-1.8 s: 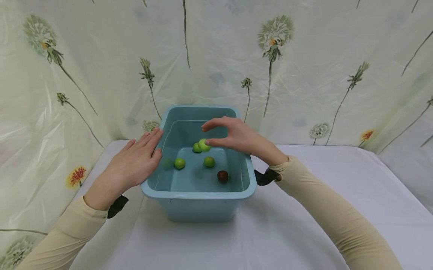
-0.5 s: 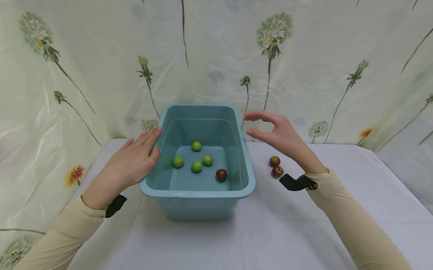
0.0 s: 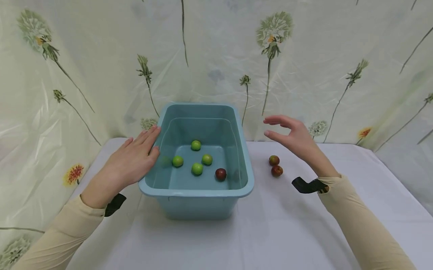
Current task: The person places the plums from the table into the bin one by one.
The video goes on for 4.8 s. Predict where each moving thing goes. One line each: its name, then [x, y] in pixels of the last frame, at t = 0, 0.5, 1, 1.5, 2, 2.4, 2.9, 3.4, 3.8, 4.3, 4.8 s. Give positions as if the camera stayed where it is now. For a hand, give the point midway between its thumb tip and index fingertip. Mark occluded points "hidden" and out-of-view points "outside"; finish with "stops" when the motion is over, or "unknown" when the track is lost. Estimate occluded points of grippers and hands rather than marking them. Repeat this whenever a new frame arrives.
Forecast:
red and yellow plum: [274, 160] [274, 160] [274, 160] [274, 160] [274, 160] [276, 155] [276, 148] [272, 141] [268, 137] [263, 130] [256, 121]
right hand: [271, 127] [279, 137] [282, 147] [281, 155] [280, 158] [282, 153] [282, 146] [279, 140] [277, 136] [271, 130] [265, 121]

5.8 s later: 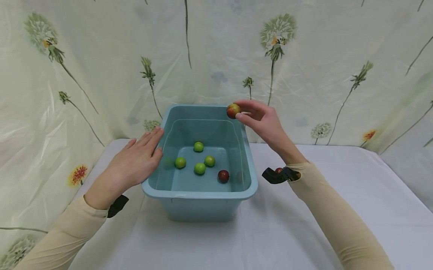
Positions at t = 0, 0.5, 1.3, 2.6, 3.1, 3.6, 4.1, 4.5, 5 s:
red and yellow plum: [233, 111] [219, 124] [209, 141] [203, 181] stops
right hand: [243, 111] [229, 122] [218, 136] [257, 127] [272, 134] [282, 144] [287, 156] [286, 165] [285, 171]

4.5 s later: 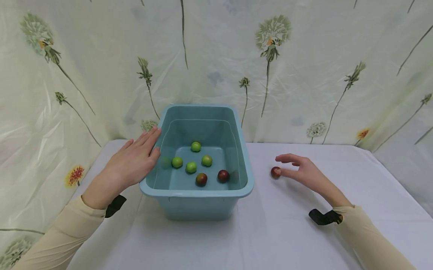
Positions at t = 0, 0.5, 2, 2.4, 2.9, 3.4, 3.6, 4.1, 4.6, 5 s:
red plum: [276, 173] [277, 172] [270, 158] [267, 152] [261, 145] [258, 134] [257, 129] [247, 119] [234, 115] [222, 117]
right hand: [282, 164] [282, 170] [275, 157] [273, 151] [268, 144] [266, 134] [264, 129] [256, 119] [243, 115] [231, 117]

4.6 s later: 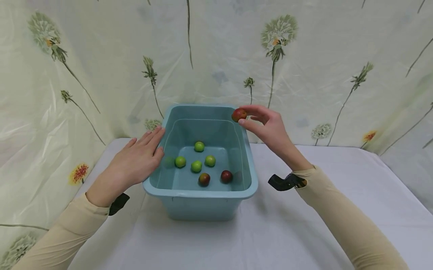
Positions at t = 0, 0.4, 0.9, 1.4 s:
red plum: [239, 116] [227, 117] [214, 125] [211, 134]
right hand: [248, 116] [236, 117] [222, 126] [217, 136]

